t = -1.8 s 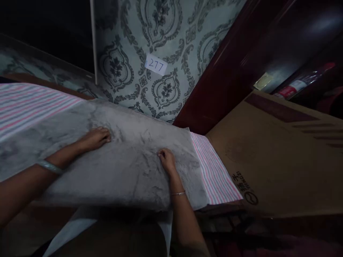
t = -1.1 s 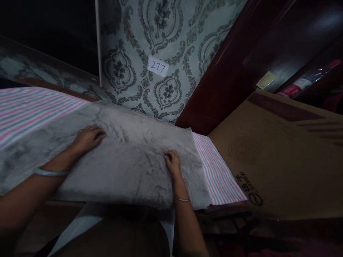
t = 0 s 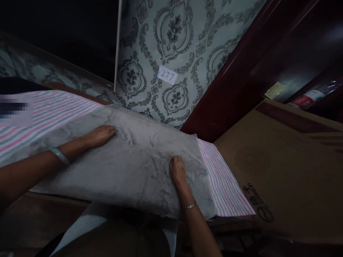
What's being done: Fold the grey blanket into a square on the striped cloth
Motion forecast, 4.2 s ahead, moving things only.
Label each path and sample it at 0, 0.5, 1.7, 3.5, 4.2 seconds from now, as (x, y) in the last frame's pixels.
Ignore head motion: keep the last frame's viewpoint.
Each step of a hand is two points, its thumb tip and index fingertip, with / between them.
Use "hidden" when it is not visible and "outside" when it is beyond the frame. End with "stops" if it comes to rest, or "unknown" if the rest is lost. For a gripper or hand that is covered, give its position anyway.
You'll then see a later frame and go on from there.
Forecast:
left hand: (114, 133)/(112, 138) (111, 129)/(113, 131) (111, 130)/(113, 133) (119, 131)/(116, 134) (99, 134)/(100, 130)
right hand: (173, 160)/(170, 162) (176, 160)/(173, 161) (167, 154)/(164, 155) (190, 162)/(188, 161) (195, 167)/(194, 167)

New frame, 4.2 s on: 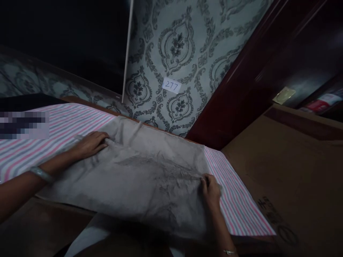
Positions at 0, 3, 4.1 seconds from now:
grey blanket: (146, 171) (155, 149) (147, 152)
left hand: (108, 143)/(109, 139) (129, 96)/(130, 100) (114, 153)/(115, 144)
right hand: (202, 178)/(201, 177) (227, 141)/(223, 140) (193, 193)/(191, 180)

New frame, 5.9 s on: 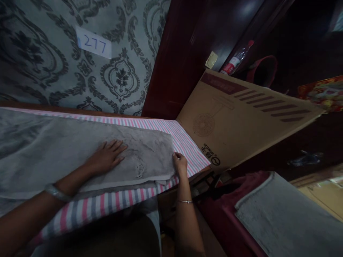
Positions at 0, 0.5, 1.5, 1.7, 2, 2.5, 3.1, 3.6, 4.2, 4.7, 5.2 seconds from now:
grey blanket: (83, 150) (81, 150) (84, 149) (86, 147) (86, 149) (90, 148) (86, 147) (87, 148) (88, 148) (87, 149) (85, 151)
left hand: (121, 156)/(125, 147) (121, 157)/(125, 148) (121, 157)/(125, 148) (122, 158)/(125, 149) (121, 158)/(125, 149) (122, 156)/(125, 148) (122, 156)/(125, 148) (122, 156)/(125, 147) (121, 155)/(125, 147) (122, 157)/(123, 155) (103, 188)/(110, 181)
right hand: (174, 156)/(173, 154) (137, 160)/(128, 152) (174, 132)/(171, 129) (176, 127)/(174, 126) (173, 132)/(171, 133) (172, 152)/(173, 153) (182, 160)/(182, 160) (161, 164)/(160, 156) (175, 176)/(175, 181) (182, 174)/(182, 182) (183, 173)/(183, 182)

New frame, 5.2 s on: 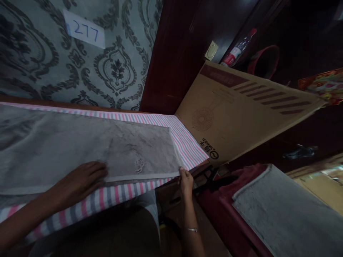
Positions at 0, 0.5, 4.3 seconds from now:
right hand: (181, 167)/(181, 175) (186, 164)/(184, 170) (56, 203)/(50, 191)

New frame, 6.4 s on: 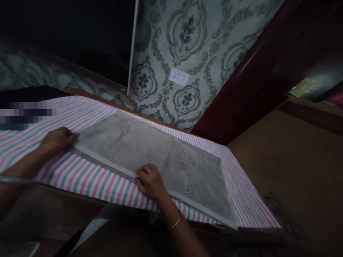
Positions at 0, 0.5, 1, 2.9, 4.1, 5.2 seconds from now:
grey blanket: (154, 156) (146, 149) (148, 149) (158, 149) (159, 148) (147, 151)
right hand: (137, 179)/(135, 176) (141, 175)/(140, 179) (173, 158)/(172, 150) (221, 157)/(223, 160) (227, 178)/(231, 181) (228, 186)/(230, 188)

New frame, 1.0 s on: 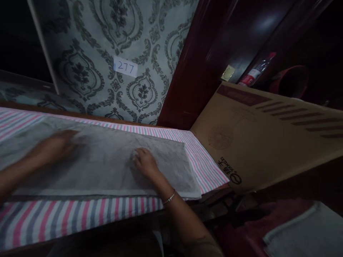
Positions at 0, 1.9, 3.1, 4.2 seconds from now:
grey blanket: (102, 158) (120, 154) (119, 153) (103, 160)
left hand: (89, 141)/(89, 132) (152, 157)/(154, 147) (152, 159)/(155, 149) (89, 177)/(97, 161)
right hand: (134, 159)/(133, 151) (184, 143)/(187, 146) (190, 160)/(194, 162) (191, 167)/(194, 168)

